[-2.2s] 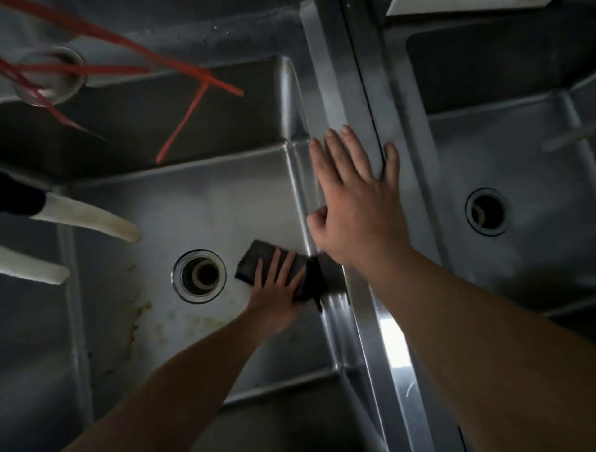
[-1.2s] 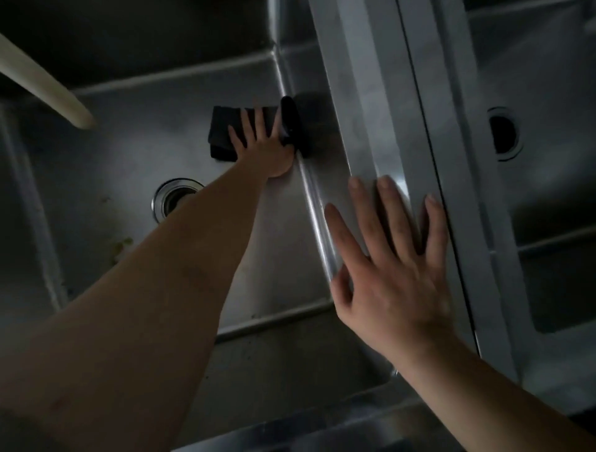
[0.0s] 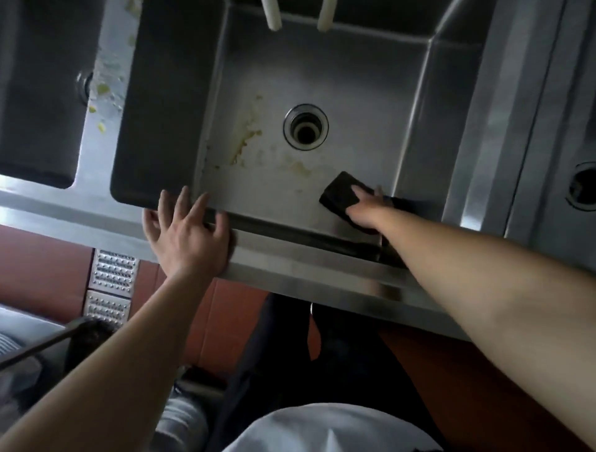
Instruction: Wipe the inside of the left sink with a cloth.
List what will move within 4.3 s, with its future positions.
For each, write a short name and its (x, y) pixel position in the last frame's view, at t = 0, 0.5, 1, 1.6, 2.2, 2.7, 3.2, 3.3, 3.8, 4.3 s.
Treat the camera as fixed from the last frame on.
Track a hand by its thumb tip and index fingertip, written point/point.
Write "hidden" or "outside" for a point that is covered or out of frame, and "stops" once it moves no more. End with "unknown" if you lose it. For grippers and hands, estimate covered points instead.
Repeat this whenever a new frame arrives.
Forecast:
dark gray cleaning cloth: (354, 202) (335, 228) (337, 158) (332, 149) (302, 224) (354, 170) (256, 170) (256, 212) (261, 213) (258, 209)
left hand: (220, 212)/(207, 195) (215, 213)/(211, 203) (214, 216)/(211, 207) (212, 216)/(213, 212) (215, 215)/(217, 212) (214, 214)/(218, 214) (213, 214)/(217, 218) (212, 213)/(217, 219) (218, 216)/(220, 223) (176, 217)/(167, 169)
right hand: (348, 211)/(353, 186) (322, 232)/(314, 219) (337, 133)/(336, 121) (323, 134)/(321, 123) (298, 223)/(278, 214) (353, 162)/(364, 140) (243, 176)/(241, 163) (249, 217)/(238, 204) (248, 214)/(242, 205) (273, 210)/(275, 194)

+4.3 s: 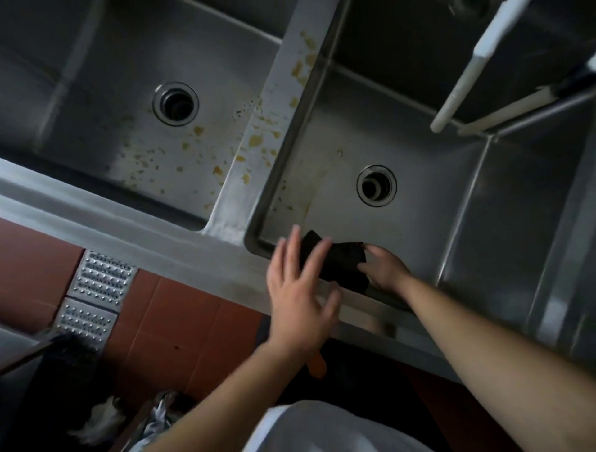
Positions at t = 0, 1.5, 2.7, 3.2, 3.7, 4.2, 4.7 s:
dark gray cleaning cloth: (338, 261) (312, 190) (293, 246) (338, 263) (305, 253) (416, 273) (359, 227)
left hand: (334, 287)/(327, 238) (268, 236)/(232, 191) (266, 236)/(232, 190) (267, 237)/(233, 191) (267, 236)/(235, 189) (263, 241)/(234, 192) (263, 249)/(240, 215)
right hand: (358, 266)/(355, 249) (313, 220)/(295, 199) (291, 252)/(276, 245) (353, 273)/(332, 265) (306, 256)/(290, 249) (404, 283)/(407, 266) (352, 234)/(343, 216)

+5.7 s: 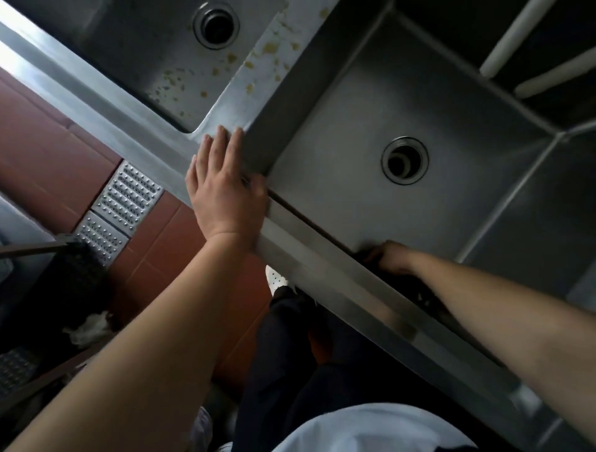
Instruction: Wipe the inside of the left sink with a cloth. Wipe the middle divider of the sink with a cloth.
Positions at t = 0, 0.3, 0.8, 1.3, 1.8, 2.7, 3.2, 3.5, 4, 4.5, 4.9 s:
dark gray cleaning cloth: (391, 270) (460, 317) (449, 281) (17, 143) (158, 120) outside (252, 76) (213, 135) (124, 120) outside (188, 49)
left hand: (250, 175)/(234, 128) (259, 180)/(238, 134) (408, 227)/(417, 157) (20, 177)/outside (139, 140)/(187, 93) (100, 108)/(83, 51) (119, 114)/(134, 81) (99, 121)/(122, 104) (50, 93)/(91, 43) (48, 55)/outside (182, 44)/(191, 38)
right hand: (377, 265)/(370, 261) (429, 295)/(405, 285) (553, 254)/(487, 154) (100, 156)/(2, 57) (134, 68)/outside outside (222, 90)/(244, 70) (177, 151)/(193, 133) (119, 143)/(139, 123) outside (200, 86)/(237, 58)

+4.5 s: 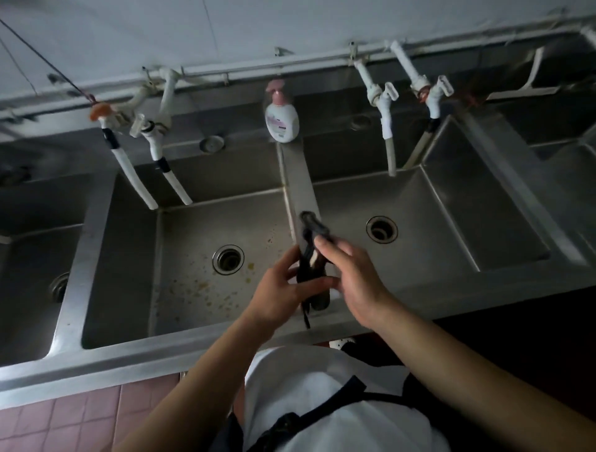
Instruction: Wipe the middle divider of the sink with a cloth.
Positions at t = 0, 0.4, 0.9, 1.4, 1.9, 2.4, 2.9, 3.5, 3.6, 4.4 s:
dark gray cleaning cloth: (313, 261) (323, 252) (314, 237) (312, 235) (312, 230) (317, 275) (276, 254) (236, 255) (242, 228) (251, 201)
left hand: (329, 281)/(318, 243) (318, 253)/(318, 248) (303, 246)/(274, 243) (303, 235)/(292, 226) (301, 225)/(292, 212) (309, 287)/(300, 260) (271, 262)/(272, 245) (236, 251)/(227, 248) (239, 222)/(237, 222) (265, 206)/(258, 194)
right hand: (315, 238)/(302, 238) (341, 259)/(338, 240) (331, 228)/(334, 217) (322, 228)/(323, 219) (319, 221)/(318, 210) (319, 273)/(322, 255) (283, 219)/(278, 191) (283, 196)/(291, 173) (279, 191)/(285, 168) (288, 190)/(291, 166)

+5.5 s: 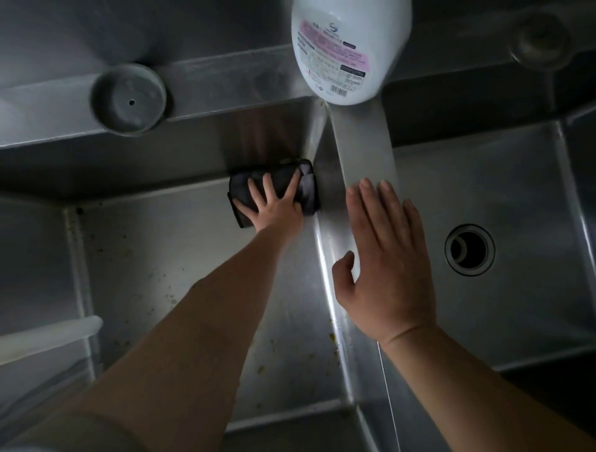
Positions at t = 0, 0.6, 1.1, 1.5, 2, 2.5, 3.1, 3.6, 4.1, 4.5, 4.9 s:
dark gray cleaning cloth: (273, 193) (274, 194) (268, 215) (277, 211) (296, 317) (250, 379) (310, 362) (265, 309) (296, 358) (279, 330) (334, 260)
left hand: (296, 204)/(295, 173) (301, 207)/(299, 173) (295, 215)/(284, 186) (311, 223)/(302, 190) (320, 350)/(327, 314) (253, 428)/(276, 403) (319, 417)/(339, 390) (298, 329)/(298, 299) (302, 414)/(325, 382) (302, 348)/(300, 327) (343, 248)/(352, 242)
right hand: (351, 253)/(358, 187) (350, 252)/(357, 187) (351, 253)/(358, 187) (349, 253)/(357, 188) (339, 368)/(346, 308) outside/(335, 430) outside/(338, 436) outside/(337, 439) outside/(338, 441) outside/(337, 438) outside/(337, 434)

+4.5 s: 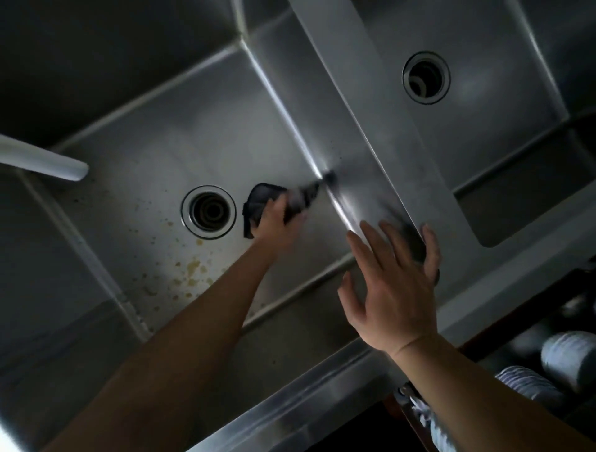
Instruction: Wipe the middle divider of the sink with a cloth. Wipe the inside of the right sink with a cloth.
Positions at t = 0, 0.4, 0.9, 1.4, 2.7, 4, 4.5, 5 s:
dark gray cleaning cloth: (277, 205) (299, 104) (347, 183) (274, 235) hidden hidden (224, 377) (306, 227)
left hand: (303, 210)/(295, 197) (302, 79)/(310, 82) (346, 171)/(359, 176) (251, 215)/(284, 208) unknown

